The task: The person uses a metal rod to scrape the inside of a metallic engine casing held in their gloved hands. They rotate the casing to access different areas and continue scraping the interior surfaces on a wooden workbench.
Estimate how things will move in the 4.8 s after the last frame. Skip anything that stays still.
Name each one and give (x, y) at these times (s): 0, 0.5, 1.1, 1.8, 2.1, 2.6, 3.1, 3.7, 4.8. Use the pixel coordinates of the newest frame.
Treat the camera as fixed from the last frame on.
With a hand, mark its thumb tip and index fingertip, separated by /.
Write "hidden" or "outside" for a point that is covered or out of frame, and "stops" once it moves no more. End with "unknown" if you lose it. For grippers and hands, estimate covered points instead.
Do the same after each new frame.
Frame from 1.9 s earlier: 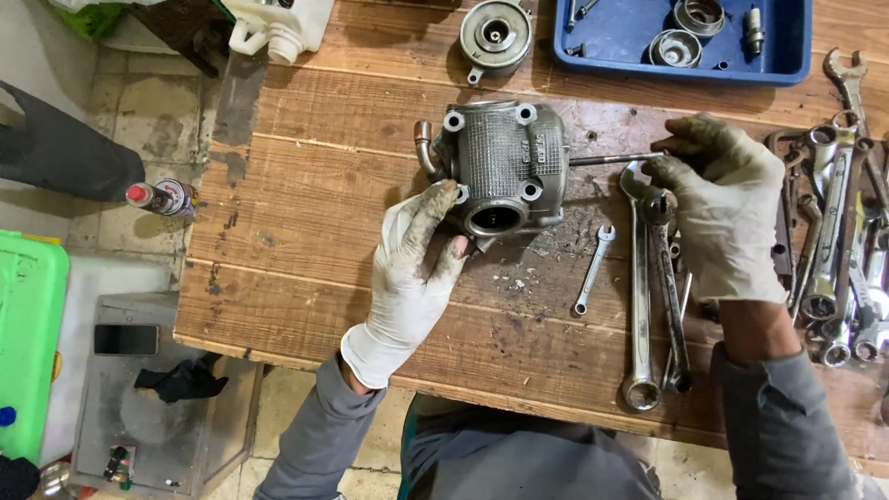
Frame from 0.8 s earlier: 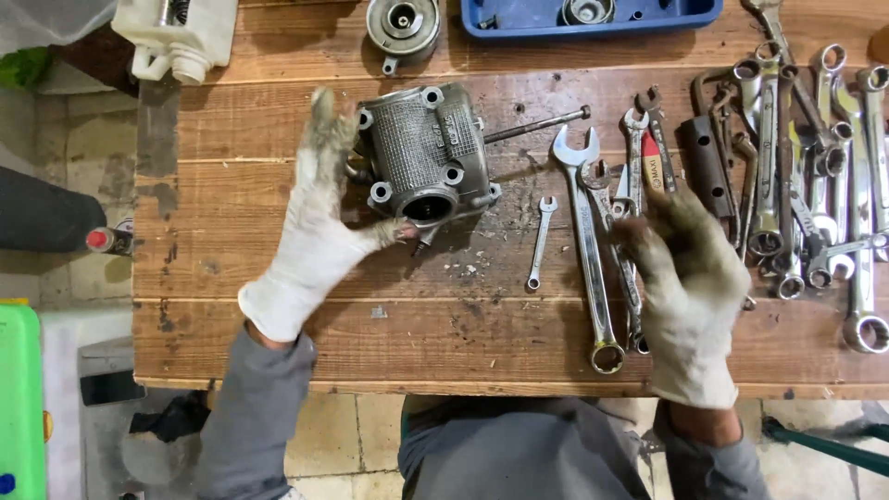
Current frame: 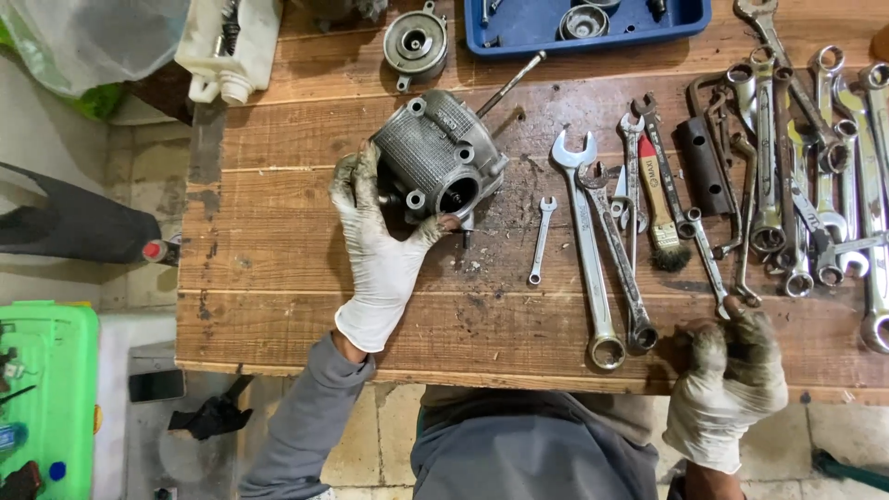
grey metal engine casing: (436, 160) (453, 156) (453, 152) (438, 145) (444, 144) (419, 113) (417, 118) stops
long thin metal rod: (510, 85) (510, 85) (510, 85) (510, 85) (521, 84) (497, 143) (487, 151) stops
left hand: (456, 220)/(372, 149) (470, 201)/(424, 109) (463, 206)/(427, 112) (436, 183)/(363, 114) (459, 193)/(396, 106) (397, 163)/(388, 73) (424, 148)/(398, 90) (422, 155)/(402, 98) (423, 160)/(401, 99)
right hand: (712, 323)/(735, 303) (718, 320)/(731, 307) (575, 75)/(574, 33) (574, 68)/(581, 31) (560, 50)/(556, 46) (543, 163)/(539, 153) (538, 181)/(532, 156) (533, 168)/(526, 189) (541, 179)/(531, 168)

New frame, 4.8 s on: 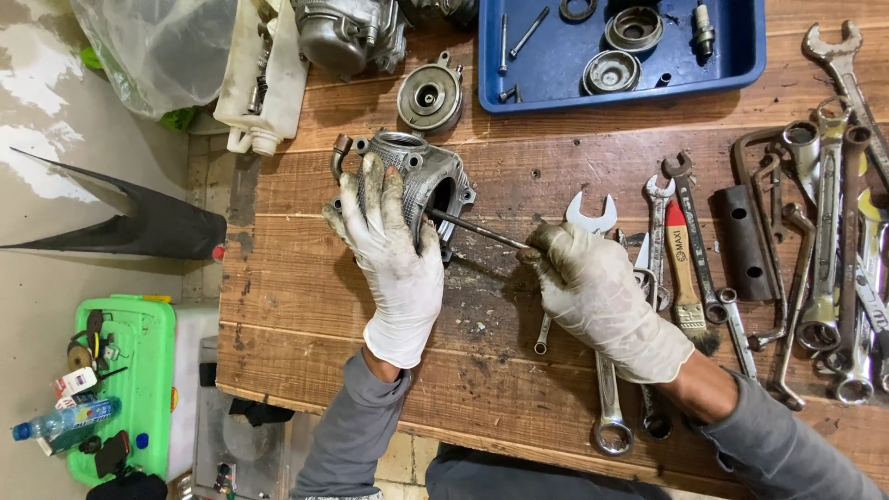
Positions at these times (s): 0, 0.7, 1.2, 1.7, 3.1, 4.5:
right hand: (543, 253)/(531, 242) (534, 247)/(529, 240) (525, 249)/(520, 273) (527, 251)/(523, 256) (536, 252)/(534, 262) (503, 256)/(506, 238)

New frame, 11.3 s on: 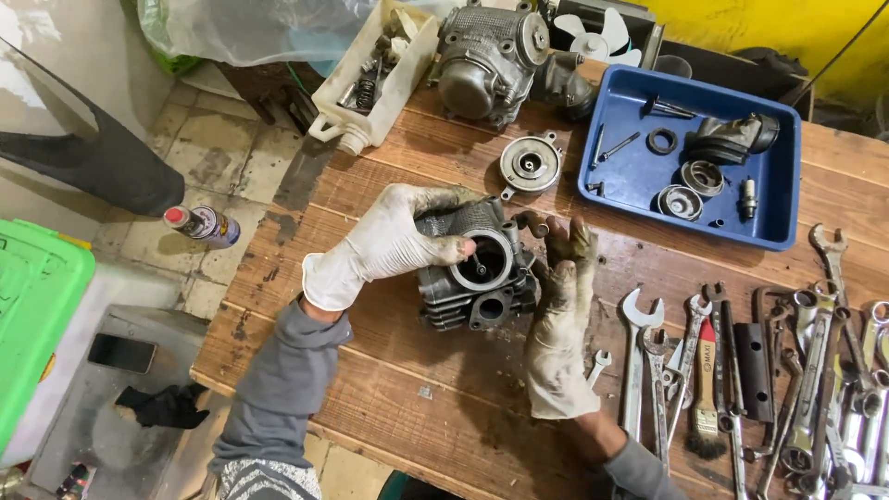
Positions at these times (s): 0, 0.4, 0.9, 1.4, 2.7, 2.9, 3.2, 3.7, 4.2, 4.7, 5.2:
grey metal engine casing: (475, 267) (470, 256) (475, 254) (477, 254) (478, 251) (479, 252) (479, 251) (504, 269) (507, 282) (514, 302) (511, 298)
left hand: (474, 251)/(483, 208) (473, 247)/(484, 186) (490, 263)/(497, 212) (488, 260)/(500, 212) (486, 248)/(492, 205) (493, 259)/(497, 207) (489, 239)/(495, 204) (495, 306)/(531, 251) (517, 326)/(482, 219) (509, 343)/(461, 261) (490, 322)/(450, 260)
right hand: (557, 295)/(574, 249) (554, 249)/(552, 205) (555, 242)/(548, 202) (556, 243)/(548, 203) (556, 242)/(543, 202) (554, 241)/(542, 202) (556, 243)/(541, 205) (581, 243)/(556, 231) (592, 243)/(593, 235) (574, 332)/(585, 293) (562, 372)/(568, 298)

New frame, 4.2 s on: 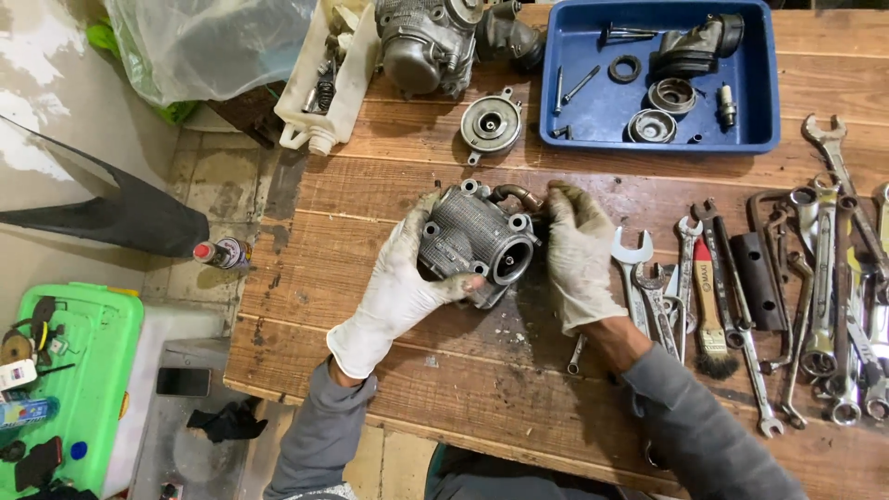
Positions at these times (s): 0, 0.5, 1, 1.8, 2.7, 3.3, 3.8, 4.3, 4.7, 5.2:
grey metal engine casing: (475, 243) (482, 260) (477, 257) stops
left hand: (487, 282)/(439, 188) (484, 300)/(428, 232) (465, 284)/(420, 234) (454, 283)/(422, 232) (434, 279)/(420, 237) (415, 265)/(406, 238) (412, 260)/(409, 242) (421, 256)/(430, 244) (418, 256)/(423, 239) (412, 250)/(419, 245)
right hand: (551, 188)/(554, 180) (541, 276)/(548, 238) (524, 315)/(533, 246) (523, 293)/(538, 247) (518, 303)/(524, 254) (534, 292)/(528, 251) (546, 282)/(539, 251) (564, 252)/(533, 265) (533, 296)/(523, 249) (546, 289)/(525, 253)

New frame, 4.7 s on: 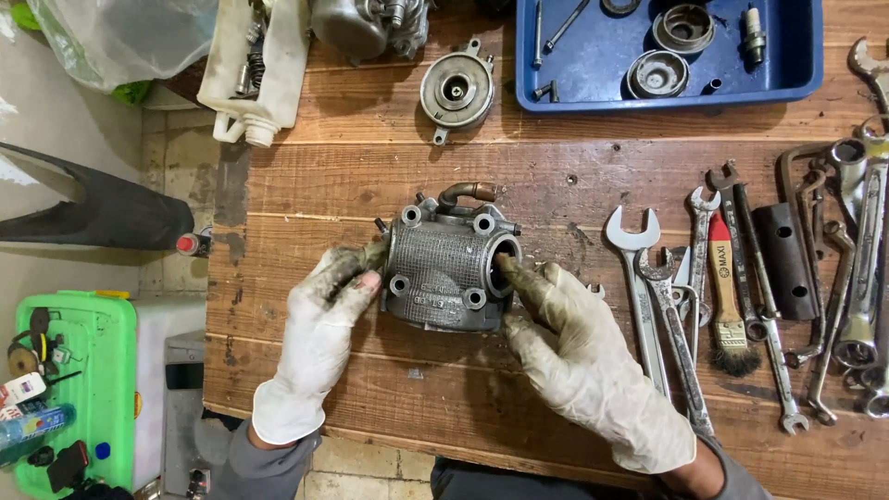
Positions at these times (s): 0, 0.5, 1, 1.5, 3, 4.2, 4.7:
left hand: (378, 278)/(385, 252) (371, 270)/(383, 256) (377, 273)/(383, 283) (389, 275)/(390, 276) (381, 273)/(385, 283) (386, 274)/(385, 271) (386, 272)/(386, 260)
right hand: (513, 326)/(501, 262) (530, 311)/(507, 260) (531, 318)/(513, 271) (526, 332)/(511, 281) (517, 325)/(517, 294) (510, 341)/(500, 267) (502, 346)/(502, 264)

